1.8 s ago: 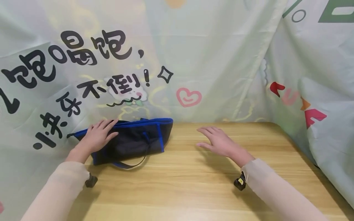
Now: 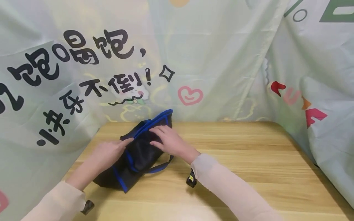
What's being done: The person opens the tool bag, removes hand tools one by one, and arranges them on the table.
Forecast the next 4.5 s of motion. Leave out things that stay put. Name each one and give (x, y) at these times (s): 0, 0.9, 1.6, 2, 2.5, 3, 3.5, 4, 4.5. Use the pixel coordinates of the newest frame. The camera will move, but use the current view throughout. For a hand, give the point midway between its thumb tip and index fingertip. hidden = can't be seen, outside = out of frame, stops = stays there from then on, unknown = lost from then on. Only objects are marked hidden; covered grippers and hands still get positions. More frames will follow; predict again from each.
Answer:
black tool bag with blue trim: (134, 153) (139, 163) (151, 165) (160, 169) (164, 171) (163, 170) (163, 169) stops
left hand: (131, 144) (133, 158) (154, 164) (161, 173) (168, 163) (164, 131) (167, 117) (167, 112) (170, 115)
right hand: (152, 137) (146, 140) (162, 141) (170, 146) (174, 143) (176, 125) (173, 116) (174, 111) (172, 113)

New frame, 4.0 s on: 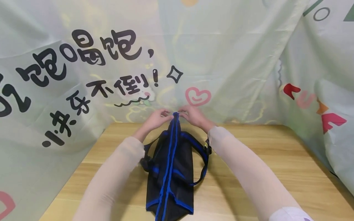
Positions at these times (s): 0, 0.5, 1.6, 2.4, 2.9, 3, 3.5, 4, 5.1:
left hand: (174, 114) (177, 117) (177, 119) (176, 120) (175, 119) (175, 119) (175, 119) (173, 119) (176, 131)
right hand: (181, 113) (178, 116) (184, 118) (180, 116) (177, 115) (178, 115) (178, 119) (178, 124) (180, 140)

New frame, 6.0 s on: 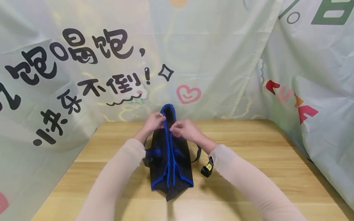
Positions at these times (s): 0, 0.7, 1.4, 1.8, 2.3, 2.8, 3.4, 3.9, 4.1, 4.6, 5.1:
left hand: (168, 119) (167, 124) (163, 134) (161, 132) (159, 132) (162, 129) (164, 128) (154, 128) (147, 130) (145, 131) (146, 133)
right hand: (173, 131) (169, 145) (168, 166) (167, 181) (170, 192) (176, 151) (175, 131) (186, 130) (195, 132) (205, 138) (205, 138)

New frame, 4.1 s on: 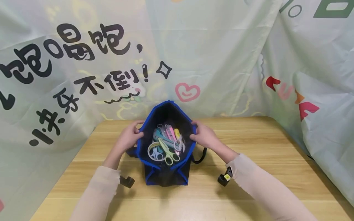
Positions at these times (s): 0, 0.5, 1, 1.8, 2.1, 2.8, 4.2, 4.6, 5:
white-handled scissors: (179, 144) (179, 144) (179, 144) (179, 144) (180, 148) (178, 148) (181, 129) (201, 122) (219, 122)
right hand: (194, 129) (204, 135) (205, 136) (184, 140) (188, 146) (188, 149) (190, 129) (205, 123) (223, 125)

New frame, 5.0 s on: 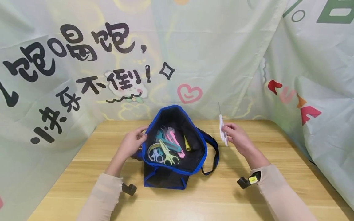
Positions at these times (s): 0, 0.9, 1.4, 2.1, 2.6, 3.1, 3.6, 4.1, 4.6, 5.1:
white-handled scissors: (222, 126) (232, 140) (229, 142) (228, 142) (229, 142) (229, 142) (229, 142) (223, 148) stops
right hand: (225, 128) (236, 144) (233, 148) (233, 147) (233, 147) (231, 145) (230, 145) (225, 133) (201, 129) (180, 132)

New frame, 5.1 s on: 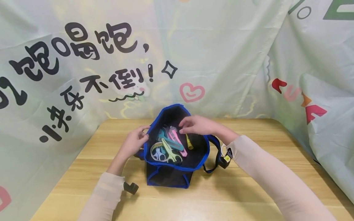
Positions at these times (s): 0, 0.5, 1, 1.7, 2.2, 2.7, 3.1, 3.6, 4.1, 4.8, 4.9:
light green scissors: (171, 153) (171, 153) (171, 153) (171, 151) (172, 151) (173, 149) (179, 138) (194, 131) (221, 129) (245, 141) (245, 143)
right hand: (182, 130) (167, 138) (171, 150) (171, 151) (171, 152) (173, 148) (179, 138) (195, 129) (223, 127) (248, 138) (248, 140)

